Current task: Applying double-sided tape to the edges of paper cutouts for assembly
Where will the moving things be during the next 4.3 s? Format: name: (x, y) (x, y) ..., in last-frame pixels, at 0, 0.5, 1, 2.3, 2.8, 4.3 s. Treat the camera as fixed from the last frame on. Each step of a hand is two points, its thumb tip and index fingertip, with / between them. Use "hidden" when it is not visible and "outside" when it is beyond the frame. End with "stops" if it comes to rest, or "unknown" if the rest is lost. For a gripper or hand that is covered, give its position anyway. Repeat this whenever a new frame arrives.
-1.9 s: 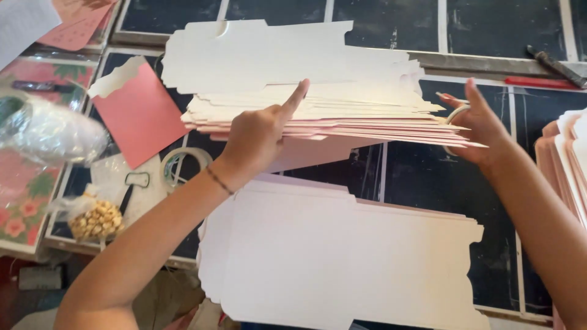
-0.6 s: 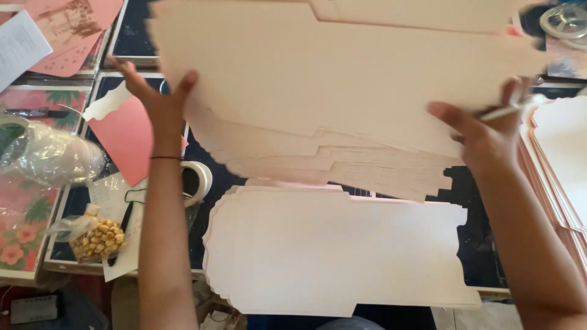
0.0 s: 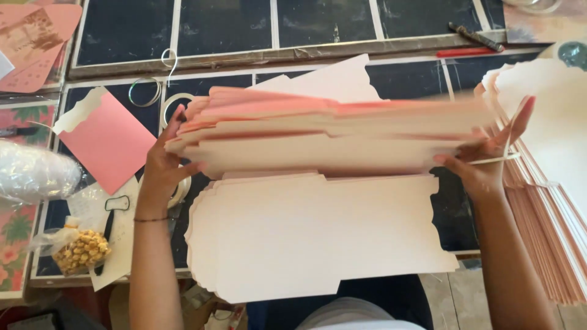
stack of pink and white paper cutouts: (326, 133) (329, 142) (336, 158) (324, 157) (328, 152) (316, 136)
thin roll of double-sided tape: (493, 159) (485, 163) (510, 171) (501, 190) (424, 168) (451, 159)
left hand: (205, 163)/(179, 111) (220, 151)/(196, 110) (220, 174)/(175, 117) (232, 161)/(179, 115) (242, 156)/(191, 113) (222, 139)/(167, 114)
right hand: (443, 156)/(528, 103) (435, 164)/(509, 101) (469, 175)/(519, 113) (451, 133)/(545, 117) (365, 150)/(364, 118) (409, 140)/(444, 101)

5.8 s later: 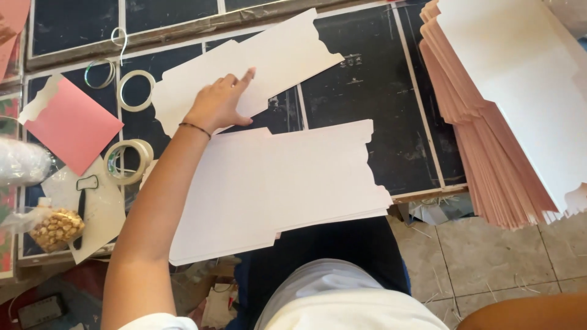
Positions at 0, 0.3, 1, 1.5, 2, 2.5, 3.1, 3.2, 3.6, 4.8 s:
thin roll of double-sided tape: hidden hidden hidden (334, 241) (318, 238) (324, 247) (435, 205) (432, 205) (426, 206) (398, 198)
white paper cutout: (246, 73) (244, 74) (178, 154) (240, 185) (249, 177) (251, 177) (251, 177) (251, 177) (251, 177) (226, 153)
left hand: (251, 125)/(253, 73) (244, 112)/(273, 75) (201, 161)/(214, 161) (256, 228)/(245, 198) (263, 210)/(240, 174) (275, 215)/(239, 167) (266, 215)/(236, 166) (266, 215)/(236, 167) (266, 215)/(239, 165) (302, 204)/(328, 174)

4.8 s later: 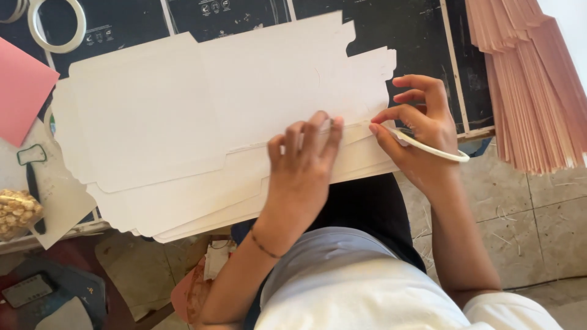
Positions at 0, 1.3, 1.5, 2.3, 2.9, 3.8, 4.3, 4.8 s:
thin roll of double-sided tape: (429, 147) (333, 186) (336, 187) (453, 131) (425, 145) (353, 198) (394, 197) (476, 163)
white paper cutout: (206, 103) (207, 102) (207, 102) (207, 102) (191, 85) stops
white paper cutout: (220, 183) (220, 183) (220, 183) (220, 183) (194, 174) (162, 179) stops
left hand: (307, 161)/(339, 122) (270, 167)/(226, 120) (269, 166)/(225, 120) (321, 153)/(295, 99) (309, 159)/(332, 132) (280, 181)/(263, 131) (286, 182)/(266, 134) (315, 177)/(307, 127)
right hand: (372, 123)/(379, 123) (275, 171)/(282, 173) (279, 167)/(284, 164) (392, 126)/(407, 124) (374, 130)/(378, 131) (294, 189)/(297, 189) (335, 171)/(345, 174) (414, 148)/(430, 149)

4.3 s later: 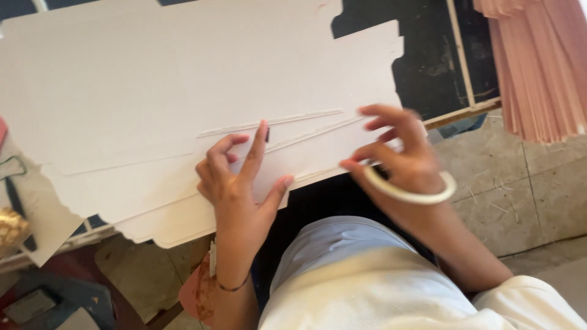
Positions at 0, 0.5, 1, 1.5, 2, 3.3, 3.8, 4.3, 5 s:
thin roll of double-sided tape: (409, 183) (490, 140) (472, 140) (448, 165) (369, 192) (510, 160) (457, 148) (432, 145) (442, 165)
white paper cutout: (174, 78) (174, 78) (143, 65) (63, 62) (63, 62) (63, 62) (63, 62) (63, 62) hidden
white paper cutout: (151, 186) (151, 186) (142, 171) (53, 57) stops
white paper cutout: (183, 220) (183, 220) (198, 193) (217, 164) (224, 55) stops
white paper cutout: hidden hidden hidden (233, 208) (233, 208) (233, 208) (228, 166) (195, 148) (208, 143)
left hand: (291, 176)/(265, 127) (320, 168)/(309, 116) (261, 139)/(299, 108) (361, 135)/(379, 112) (283, 180)/(257, 128) (395, 173)/(383, 116) (298, 139)/(324, 116) (282, 142)/(305, 113) (327, 146)/(358, 127)
right hand: (344, 161)/(354, 163) (422, 129)/(440, 129) (402, 125)/(411, 119) (392, 133)/(397, 137) (306, 191)/(308, 190) (439, 130)/(461, 137) (397, 121)/(403, 123) (376, 119)/(379, 120) (388, 126)/(391, 126)

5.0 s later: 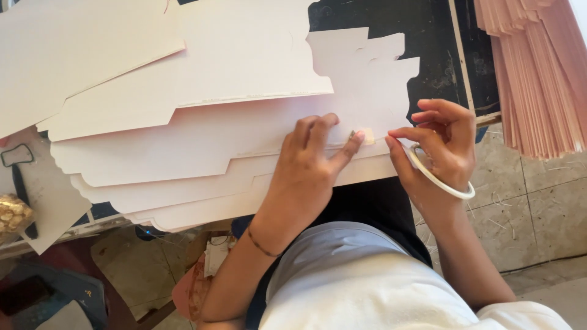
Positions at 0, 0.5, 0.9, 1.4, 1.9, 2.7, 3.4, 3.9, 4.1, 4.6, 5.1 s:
thin roll of double-sided tape: (440, 172) (426, 198) (334, 188) (340, 193) (461, 168) (473, 166) (458, 154) (466, 202) (431, 193) (368, 195) (372, 196)
white paper cutout: (216, 138) (195, 130) (195, 130) (195, 130) (195, 130) (195, 130) (229, 109) stops
white paper cutout: (211, 188) (211, 188) (211, 188) (211, 188) (211, 188) (212, 185) (210, 171) (185, 173) stops
left hand: (330, 148)/(361, 131) (296, 153)/(332, 113) (250, 166)/(230, 119) (263, 167)/(231, 116) (260, 170)/(233, 119) (328, 156)/(319, 114) (344, 160)/(369, 134) (362, 147)/(397, 121) (291, 149)/(297, 105) (284, 171)/(261, 116) (302, 170)/(262, 110)
right hand: (390, 132)/(393, 132) (362, 168)/(362, 160) (271, 180)/(270, 177) (282, 165)/(285, 152) (398, 145)/(414, 145) (402, 126)/(422, 140) (394, 134)/(410, 138) (412, 168)/(415, 164) (371, 168)/(367, 161) (309, 183)/(308, 178) (318, 175)/(314, 165)

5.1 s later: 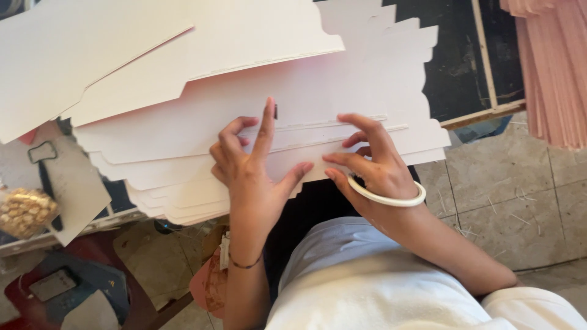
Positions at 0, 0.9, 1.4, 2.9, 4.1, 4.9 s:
thin roll of double-sided tape: (386, 190) (517, 159) (481, 143) (502, 183) (386, 183) (524, 142)
white paper cutout: (238, 103) (238, 103) (229, 72) (247, 63) stops
white paper cutout: (183, 170) (183, 170) (195, 114) (226, 105) stops
white paper cutout: (197, 192) (197, 192) (212, 152) (217, 146) stops
left hand: (314, 164)/(271, 104) (411, 157)/(407, 92) (263, 133)/(293, 83) (340, 179)/(345, 124) (311, 160)/(281, 113) (310, 163)/(288, 115)
right hand: (329, 168)/(326, 159) (451, 133)/(472, 142) (413, 121)/(426, 124) (429, 157)/(456, 144) (327, 159)/(330, 159) (452, 120)/(469, 119)

